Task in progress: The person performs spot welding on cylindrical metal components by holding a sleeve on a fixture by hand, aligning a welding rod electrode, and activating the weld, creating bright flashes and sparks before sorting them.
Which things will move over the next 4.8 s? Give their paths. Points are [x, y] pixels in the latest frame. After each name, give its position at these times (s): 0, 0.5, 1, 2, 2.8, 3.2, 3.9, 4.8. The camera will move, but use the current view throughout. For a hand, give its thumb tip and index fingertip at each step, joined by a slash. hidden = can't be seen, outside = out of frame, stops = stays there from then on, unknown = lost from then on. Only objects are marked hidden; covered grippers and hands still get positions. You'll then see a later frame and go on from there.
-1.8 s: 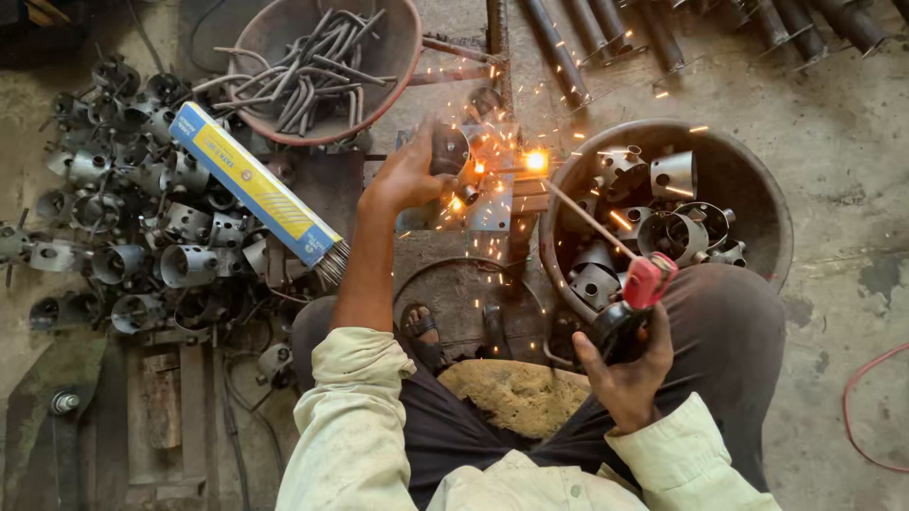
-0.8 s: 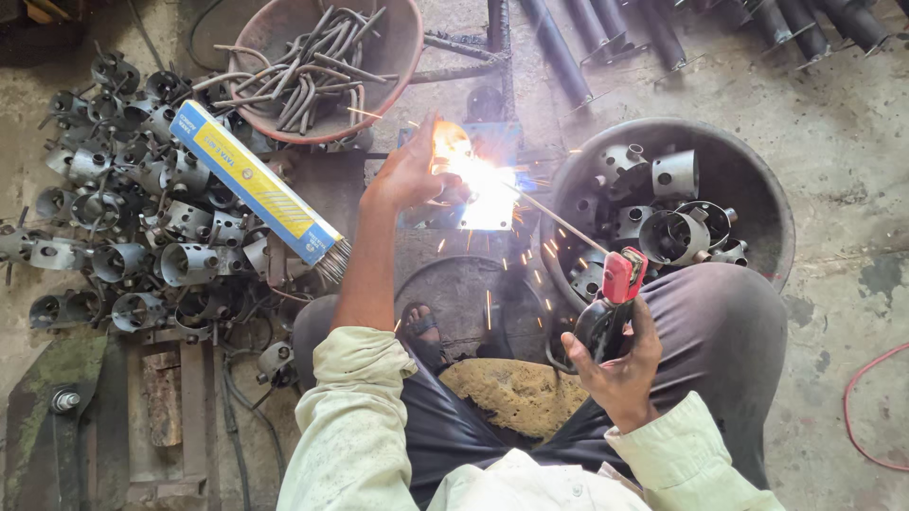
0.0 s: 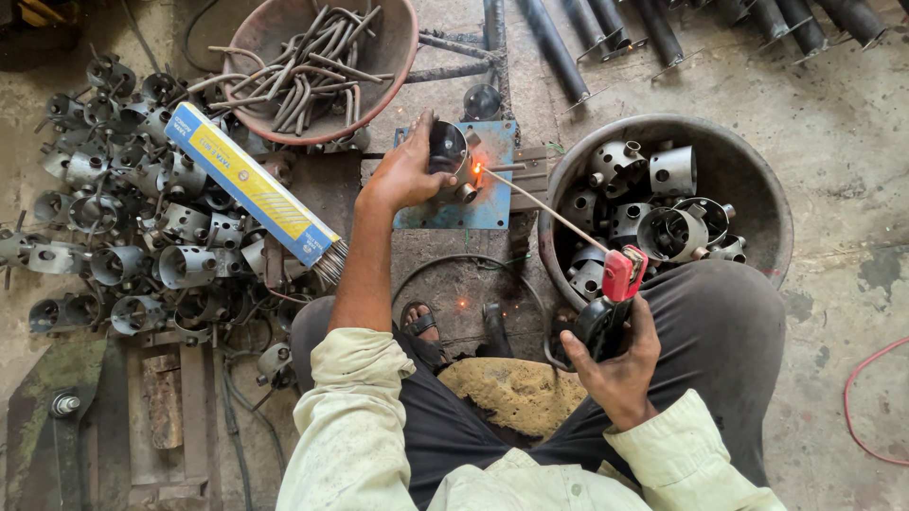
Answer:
red and black electrode holder with welding rod: [612, 295] [611, 295] [632, 299] [606, 291] [601, 294] [627, 293] [648, 286] [670, 290]
perforated metal sleeve: [450, 153] [450, 152] [447, 152] [442, 152] [438, 151] [438, 152] [434, 153] [424, 160]
left hand: [454, 185]/[423, 104] [434, 179]/[428, 104] [444, 188]/[422, 91] [455, 192]/[409, 119] [453, 176]/[405, 115] [451, 185]/[406, 116] [469, 171]/[396, 130] [458, 169]/[381, 138]
right hand: [565, 331]/[607, 293] [566, 333]/[605, 293] [575, 332]/[627, 288] [558, 328]/[605, 282] [558, 333]/[595, 294] [573, 326]/[622, 284] [590, 317]/[652, 270] [623, 308]/[663, 274]

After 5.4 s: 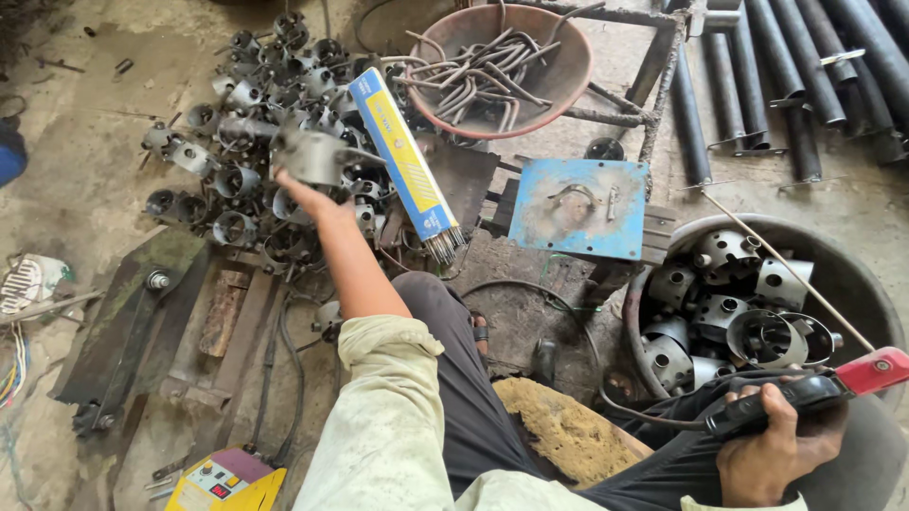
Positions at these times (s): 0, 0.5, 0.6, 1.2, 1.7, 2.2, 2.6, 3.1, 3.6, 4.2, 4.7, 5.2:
red and black electrode holder with welding rod: [817, 392] [826, 387] [835, 383] hidden hidden [845, 459] [842, 462] [864, 458] [907, 425] [907, 415] [886, 399] [896, 408]
perforated metal sleeve: [313, 156] [253, 116] [253, 116] hidden hidden hidden hidden hidden hidden hidden hidden hidden
bent metal rod: hidden hidden hidden hidden hidden hidden hidden hidden [545, 162] [521, 164] [545, 147] [581, 164]
bunch of bent metal rods: [480, 75] [480, 75] [480, 75] [473, 75] [486, 79] [514, 86] [505, 107] [508, 96] stops
left hand: [278, 169]/[301, 157] [453, 101]/[441, 78] [506, 93]/[493, 60] [555, 66]/[528, 4] [544, 74]/[527, 24] [533, 134]/[550, 88] [547, 87]/[554, 64] [535, 16]/[542, 11] [525, 174]/[536, 167] [513, 170]/[503, 158] [517, 174]/[538, 144] [564, 169]/[568, 154]
right hand: [763, 390]/[792, 385] [774, 388]/[805, 377] [785, 389]/[820, 374] [828, 433]/[853, 418] [894, 405]/outside [882, 435]/[894, 422] [879, 447]/[893, 422] [896, 458]/outside [855, 430]/outside [851, 411]/[907, 402] [832, 393]/[899, 382] [837, 400]/[906, 389]

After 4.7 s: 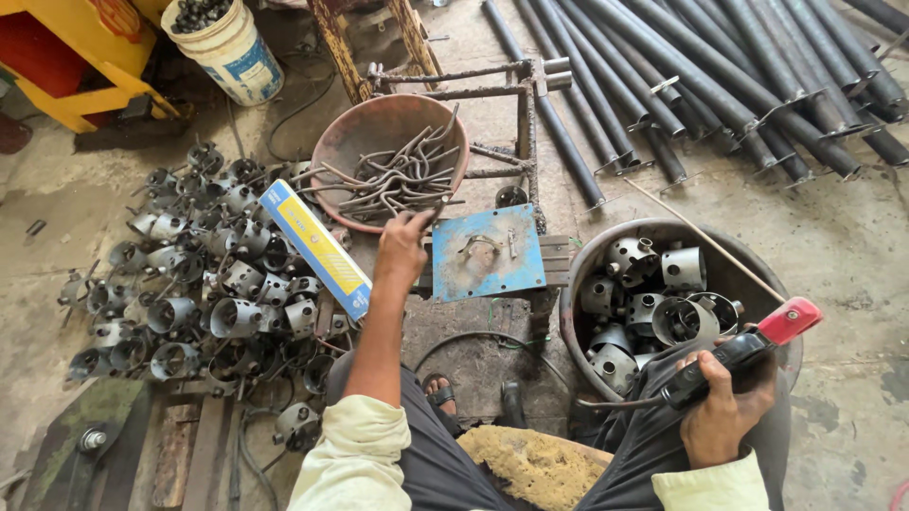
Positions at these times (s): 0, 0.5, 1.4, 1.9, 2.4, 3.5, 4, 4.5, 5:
red and black electrode holder with welding rod: [746, 348] [751, 353] [692, 260] [799, 284] [819, 306] [761, 296] [713, 286] [697, 280] [666, 316]
perforated metal sleeve: [632, 260] [632, 260] [632, 260] [632, 260] [653, 263] [452, 253] [452, 250] [466, 248] [461, 243]
bent metal rod: [430, 214] [462, 221] [484, 236] [494, 251] stops
left hand: [414, 243]/[424, 213] [450, 229]/[449, 216] [462, 236]/[476, 226] [557, 296]/[567, 273] [658, 285]/[624, 243] [469, 272]/[465, 240] [477, 262]/[469, 239] [481, 253]/[435, 203] [473, 265]/[427, 215]
right hand: [707, 356]/[751, 330] [710, 361]/[754, 335] [644, 281]/[715, 261] [779, 290]/[809, 279] [868, 312]/[814, 287] [751, 304]/[763, 288] [691, 301]/[724, 273] [665, 305]/[716, 266] [617, 348]/[686, 303]

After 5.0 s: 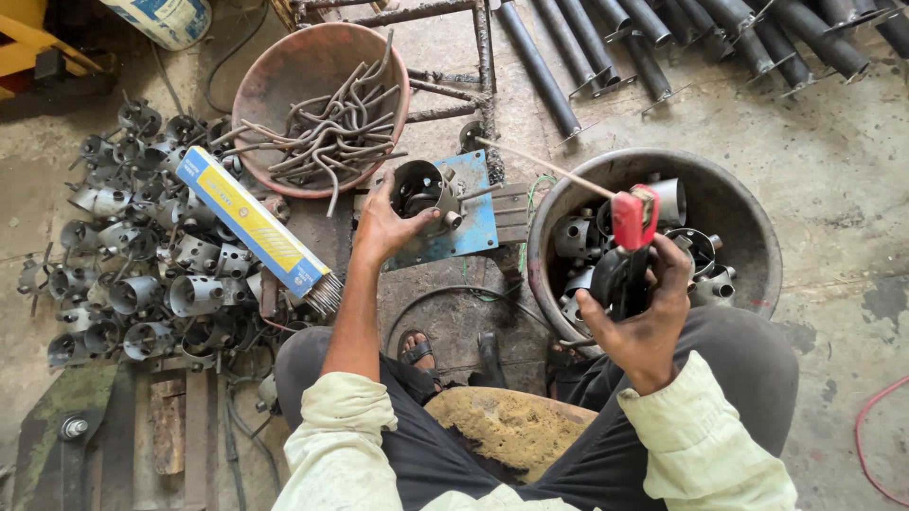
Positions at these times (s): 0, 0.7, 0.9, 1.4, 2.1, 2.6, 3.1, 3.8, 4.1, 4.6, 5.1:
red and black electrode holder with welding rod: [629, 253] [617, 284] [610, 287] [583, 291] [576, 285] [581, 287] [577, 287] [639, 260] [543, 321] [579, 298] [576, 299]
right hand: [581, 291]/[650, 237] [580, 313]/[624, 256] [575, 319]/[620, 257] [557, 330]/[590, 268] [552, 322]/[575, 267] [553, 323]/[587, 262] [551, 323]/[584, 261] [625, 265]/[627, 253] [542, 347]/[558, 292] [553, 328]/[581, 272] [551, 332]/[579, 274]

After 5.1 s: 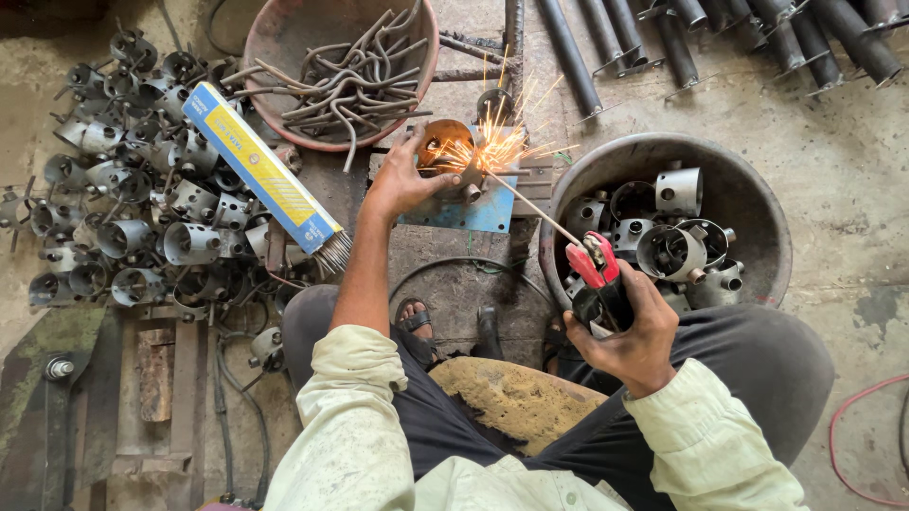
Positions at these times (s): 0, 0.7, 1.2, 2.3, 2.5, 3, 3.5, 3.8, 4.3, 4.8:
red and black electrode holder with welding rod: [602, 282] [605, 281] [602, 281] [607, 280] [603, 280] [610, 276] [603, 280] [599, 279] [598, 277] [633, 269]
right hand: [571, 313]/[610, 257] [570, 313]/[610, 259] [569, 312]/[609, 258] [571, 309]/[609, 255] [571, 311]/[605, 256] [576, 306]/[615, 251] [570, 309]/[609, 254] [567, 309]/[606, 255] [565, 307]/[603, 253] [587, 294]/[640, 238]

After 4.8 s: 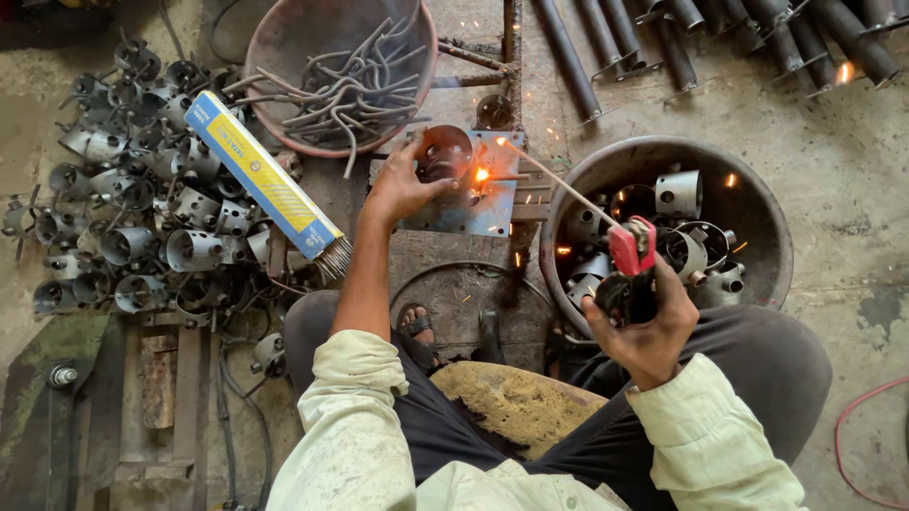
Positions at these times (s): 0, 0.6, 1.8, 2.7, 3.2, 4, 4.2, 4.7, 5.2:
red and black electrode holder with welding rod: [633, 273] [647, 261] [665, 260] [669, 250] [680, 247] [646, 259] [630, 269] [615, 284] [612, 248]
bent metal rod: [489, 177] [487, 165] [447, 194] [451, 187] [451, 188] [464, 181] [465, 178] [470, 184] [473, 184]
left hand: [454, 188]/[418, 130] [468, 178]/[409, 136] [424, 194]/[414, 122] [398, 93]/[380, 72] [456, 206]/[428, 135] [467, 202]/[413, 127] [472, 193]/[411, 126] [451, 204]/[435, 126] [451, 208]/[432, 124]
right hand: [588, 297]/[640, 242] [602, 283]/[655, 235] [609, 282]/[671, 239] [617, 276]/[675, 235] [624, 274]/[680, 237] [601, 285]/[650, 240] [586, 294]/[642, 243] [574, 305]/[623, 258] [569, 272]/[608, 240]

